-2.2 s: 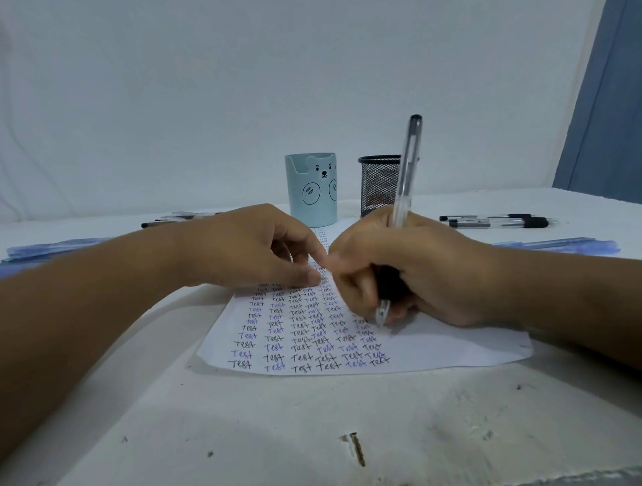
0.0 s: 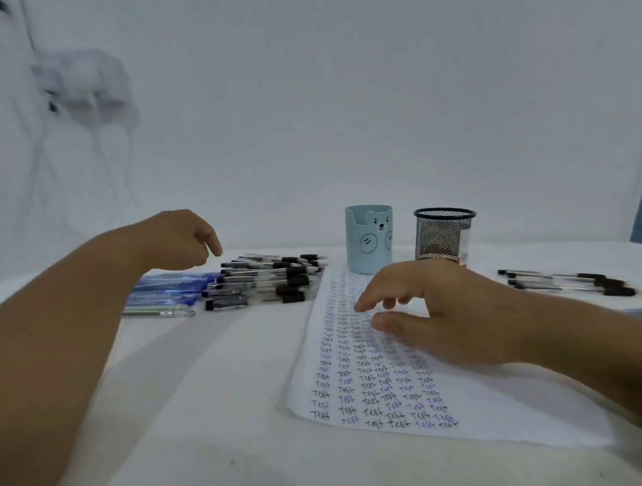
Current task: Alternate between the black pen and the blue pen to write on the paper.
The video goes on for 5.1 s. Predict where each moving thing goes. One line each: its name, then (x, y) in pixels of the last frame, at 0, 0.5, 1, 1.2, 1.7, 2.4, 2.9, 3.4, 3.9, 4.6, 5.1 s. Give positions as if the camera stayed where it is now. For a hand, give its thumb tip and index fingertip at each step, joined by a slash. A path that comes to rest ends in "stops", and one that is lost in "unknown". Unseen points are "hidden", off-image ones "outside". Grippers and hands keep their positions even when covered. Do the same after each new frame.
translucent blue pen: hidden hidden hidden (252, 207) (368, 253) (472, 293) (487, 310) (489, 309) (491, 309) (492, 307) (476, 261)

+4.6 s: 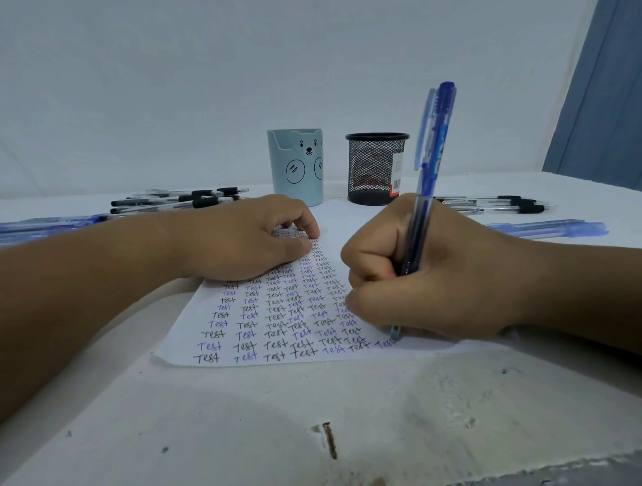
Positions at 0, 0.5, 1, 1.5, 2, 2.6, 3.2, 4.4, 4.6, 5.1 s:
translucent blue pen: (420, 211) (405, 160) (411, 168) (463, 135) (528, 221) hidden hidden hidden hidden hidden
black pen with clear barrel: hidden hidden hidden hidden hidden hidden hidden (294, 190) (306, 166) (308, 171)
left hand: (315, 244)/(323, 239) (316, 242)/(325, 238) (317, 240)/(325, 236) (317, 241)/(328, 232) (322, 243)/(331, 238) (207, 220)/(207, 208) (191, 235)/(183, 216) (307, 204)/(285, 173) (280, 134)/(261, 115) (278, 122)/(272, 114)
right hand: (353, 298)/(414, 281) (375, 134)/(359, 188) (383, 143)/(398, 163) (448, 139)/(444, 124) (502, 216)/(481, 225) (339, 235)/(320, 242) (338, 237)/(317, 243) (347, 214)/(334, 218) (355, 199)/(345, 206) (338, 219)/(325, 224)

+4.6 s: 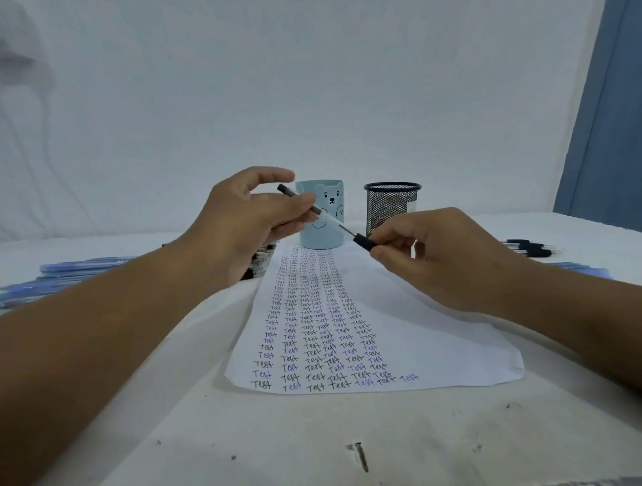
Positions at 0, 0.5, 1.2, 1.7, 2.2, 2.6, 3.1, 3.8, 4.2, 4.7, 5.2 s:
black pen with clear barrel: (333, 221) (336, 227) (444, 263) (439, 269) (436, 273) (439, 269) (437, 270) (426, 236) (430, 211) (491, 246) hidden
left hand: (313, 198)/(297, 180) (311, 188)/(306, 181) (362, 296)/(359, 284) (359, 296)/(359, 287) (358, 297)/(359, 288) (354, 297)/(359, 287) (354, 297)/(359, 286) (358, 296)/(361, 286) (356, 296)/(358, 285) (353, 290)/(357, 279) (215, 248)/(231, 247)
right hand: (375, 249)/(366, 255) (361, 267)/(351, 272) (358, 334)/(431, 315) (375, 331)/(426, 326) (376, 333)/(429, 321) (379, 328)/(431, 314) (378, 326)/(432, 313) (413, 194)/(396, 226) (417, 187)/(404, 202) (488, 240)/(473, 244) (371, 264)/(356, 272)

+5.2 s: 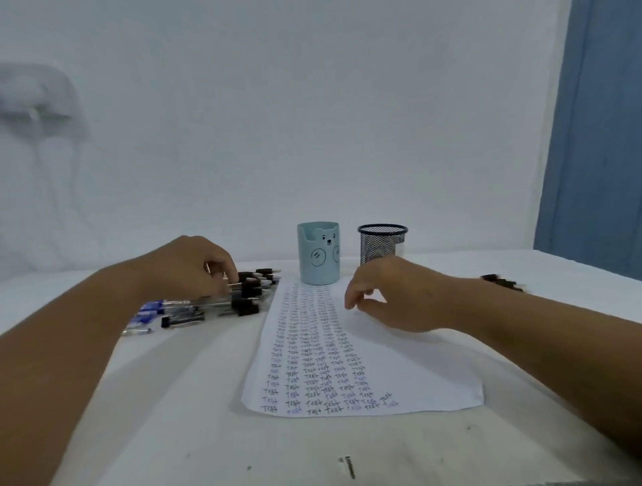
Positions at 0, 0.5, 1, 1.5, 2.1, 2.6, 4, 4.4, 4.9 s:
translucent blue pen: hidden hidden (128, 305) (166, 239) (307, 249) (412, 301) (404, 316) (408, 311) (416, 290)
left hand: (222, 286)/(237, 286) (126, 301)/(147, 295) (140, 306)/(152, 304) (160, 201)/(176, 204) (262, 204)/(296, 215) (333, 321)/(336, 318) stops
right hand: (359, 301)/(347, 308) (300, 321)/(290, 323) (300, 324)/(290, 324) (310, 307)/(297, 303) (316, 293)/(335, 308) (341, 347)/(389, 345) (364, 357)/(398, 356) (365, 350)/(399, 350) (353, 299)/(397, 333)

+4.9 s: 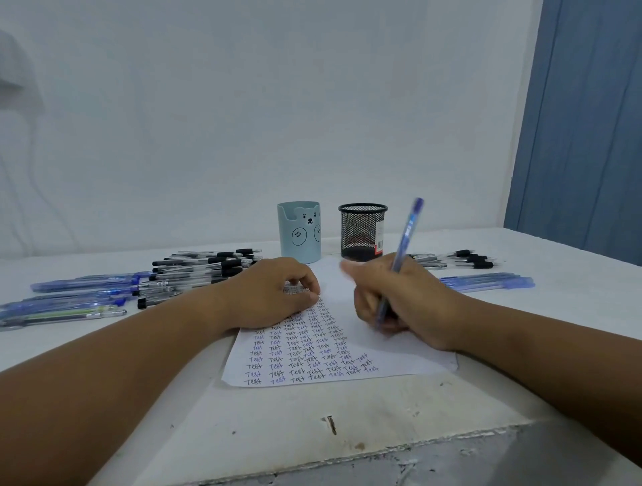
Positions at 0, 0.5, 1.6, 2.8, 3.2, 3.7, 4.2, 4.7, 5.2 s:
translucent blue pen: (398, 262) (381, 240) (469, 278) hidden hidden hidden hidden hidden hidden
black pen with clear barrel: hidden hidden hidden (203, 208) (282, 216) (320, 221) (338, 238) (380, 272) (388, 280)
left hand: (318, 295)/(320, 294) (317, 294)/(320, 293) (309, 282)/(315, 277) (205, 200)/(203, 198) (259, 217)/(247, 209) (296, 247)/(283, 242) (318, 276)/(308, 250) (317, 330)/(324, 299) (315, 330)/(323, 301)
right hand: (337, 272)/(380, 303) (374, 225)/(366, 236) (458, 258)/(451, 268) (406, 254)/(387, 267) (345, 217)/(326, 218) (360, 191)/(325, 208) (314, 242)/(332, 237) (326, 293)/(360, 307) (341, 326)/(374, 322)

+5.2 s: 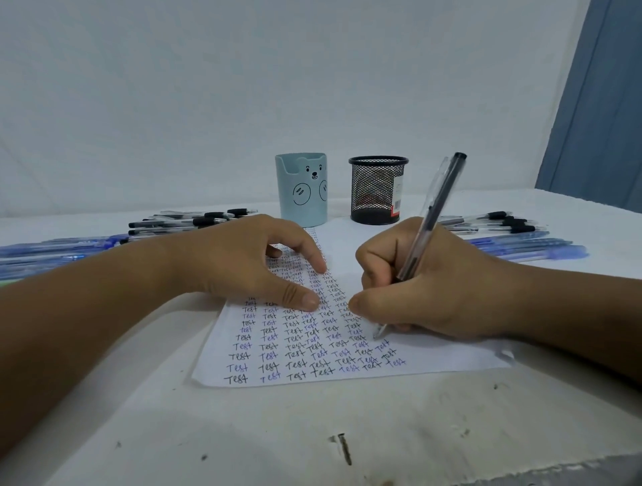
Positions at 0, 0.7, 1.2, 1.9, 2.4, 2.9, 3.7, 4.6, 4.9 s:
black pen with clear barrel: (418, 246) (422, 242) (428, 245) (424, 240) (391, 198) (413, 184) (459, 223) hidden hidden
left hand: (321, 309)/(331, 271) (318, 308)/(329, 269) (316, 306)/(329, 271) (314, 302)/(324, 270) (314, 302)/(325, 273) (314, 301)/(323, 270) (316, 296)/(324, 271) (68, 245)/(83, 239) (78, 235)/(87, 233)
right hand: (354, 303)/(401, 301) (356, 299)/(406, 289) (357, 301)/(406, 291) (366, 295)/(410, 283) (370, 151)/(367, 186) (391, 161)/(405, 181) (480, 206)/(439, 196) (268, 240)/(247, 247) (283, 246)/(257, 250)

